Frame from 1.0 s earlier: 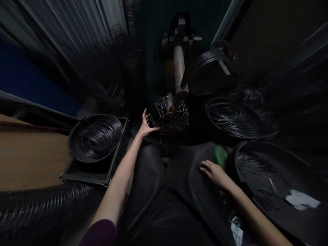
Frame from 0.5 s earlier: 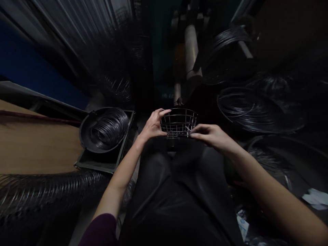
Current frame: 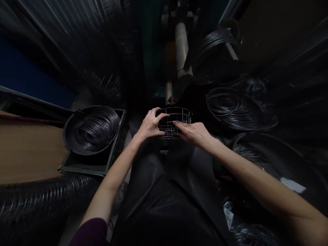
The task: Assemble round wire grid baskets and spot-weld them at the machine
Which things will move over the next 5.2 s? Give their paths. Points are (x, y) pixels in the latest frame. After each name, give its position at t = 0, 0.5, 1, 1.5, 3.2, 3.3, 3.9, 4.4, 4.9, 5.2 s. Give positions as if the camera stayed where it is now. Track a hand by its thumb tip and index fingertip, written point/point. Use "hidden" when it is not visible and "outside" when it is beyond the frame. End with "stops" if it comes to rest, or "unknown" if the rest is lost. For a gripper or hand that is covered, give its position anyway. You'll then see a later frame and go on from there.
round wire grid basket: (174, 123) (175, 121) (173, 119) (172, 116) (171, 105) (169, 105) (168, 105) (172, 123) (176, 125) (173, 124)
short wire piece: (174, 126) (174, 124) (173, 120) (173, 115) hidden hidden hidden hidden hidden hidden
short wire piece: hidden hidden hidden hidden hidden hidden (239, 152) (254, 153) (181, 134) (172, 128)
left hand: (163, 131)/(168, 116) (165, 130)/(169, 114) (163, 126)/(168, 110) (164, 122)/(168, 105) (158, 116)/(147, 97) (158, 115)/(147, 95) (156, 118)/(148, 98) (163, 132)/(152, 108) (170, 133)/(172, 118) (168, 133)/(168, 118)
right hand: (178, 132)/(173, 122) (179, 128)/(174, 123) (178, 124)/(173, 119) (178, 118)/(174, 113) (225, 147)/(227, 151) (228, 149)/(230, 154) (238, 150)/(241, 153) (252, 149)/(250, 150) (184, 136)/(182, 134) (175, 133)/(172, 124)

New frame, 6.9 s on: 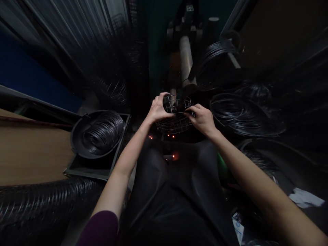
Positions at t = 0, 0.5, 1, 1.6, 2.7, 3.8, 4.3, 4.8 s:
round wire grid basket: (175, 115) (172, 112) (173, 110) (175, 128) (179, 122) (175, 116) (174, 112) (173, 113)
short wire piece: hidden hidden hidden (176, 130) (177, 120) hidden hidden hidden
left hand: (173, 117)/(169, 96) (166, 120)/(157, 96) (160, 122)/(152, 104) (168, 136)/(172, 121) (172, 127)/(174, 112) (172, 116)/(171, 102) (159, 110)/(150, 93) (162, 117)/(153, 99)
right hand: (185, 114)/(185, 113) (214, 118)/(204, 123) (208, 163)/(204, 162) (179, 132)/(177, 132) (185, 126)/(178, 122) (187, 113)/(184, 112) (230, 130)/(228, 127) (234, 161)/(230, 158)

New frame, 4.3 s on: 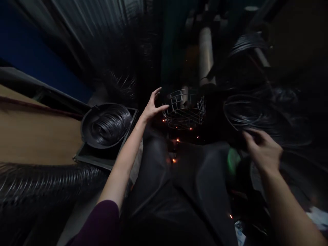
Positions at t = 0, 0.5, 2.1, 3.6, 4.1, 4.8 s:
round wire grid basket: hidden hidden (120, 169) hidden (189, 160) (193, 162)
thin wire ring: hidden hidden hidden hidden (242, 53) (242, 128)
left hand: (169, 106)/(161, 88) (171, 114)/(163, 94) (112, 167)/(114, 165) (140, 151)/(142, 147) (178, 143)/(177, 137) (182, 133)/(183, 122)
right hand: (245, 134)/(243, 130) (244, 168)/(239, 163) unknown

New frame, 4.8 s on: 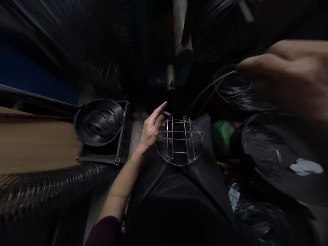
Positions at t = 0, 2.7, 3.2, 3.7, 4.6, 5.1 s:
thin wire ring: hidden (239, 89) (195, 128) hidden hidden hidden
thin wire ring: hidden hidden (87, 138) (93, 114) hidden hidden
left hand: (164, 115)/(167, 105) (106, 131)/(101, 136) (84, 130)/(86, 134) (76, 135)/(81, 135) (168, 125)/(170, 121) (168, 125)/(170, 120)
right hand: (249, 61)/(231, 71) (256, 83)/(256, 85) (210, 132)/(207, 128) (178, 165)/(173, 162) (204, 144)/(203, 139) (204, 147)/(204, 140)

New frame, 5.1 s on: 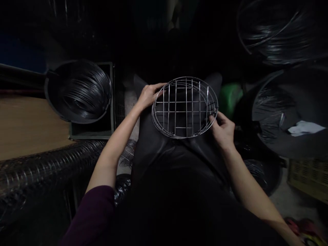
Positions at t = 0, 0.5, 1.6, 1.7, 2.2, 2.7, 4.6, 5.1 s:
round wire grid basket: (185, 108) (184, 106) (184, 108) (184, 108) (184, 107) (187, 106) (181, 83) (178, 96)
left hand: (165, 90)/(168, 84) (165, 91)/(166, 85) (166, 90)/(167, 82) (169, 90)/(170, 83) (169, 89)/(172, 81) (168, 89)/(170, 84) (183, 103)/(185, 59) (179, 112)/(183, 83)
right hand: (209, 114)/(209, 107) (207, 120)/(206, 114) (215, 116)/(212, 104) (212, 114)/(212, 103) (209, 115)/(211, 103) (208, 126)/(207, 117) unknown

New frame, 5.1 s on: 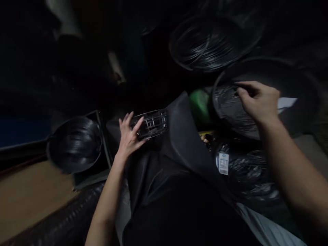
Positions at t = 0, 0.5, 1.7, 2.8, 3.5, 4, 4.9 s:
round wire grid basket: (150, 124) (146, 125) (145, 125) (149, 127) (146, 122) (138, 114) (126, 99)
short wire piece: hidden hidden hidden (246, 112) (156, 133) (135, 122) (124, 105)
left hand: (151, 139)/(143, 118) (144, 140)/(122, 124) (142, 140)/(125, 128) (153, 142)/(142, 123) (148, 134)/(138, 114) (136, 127)/(123, 108) (126, 113)/(112, 94)

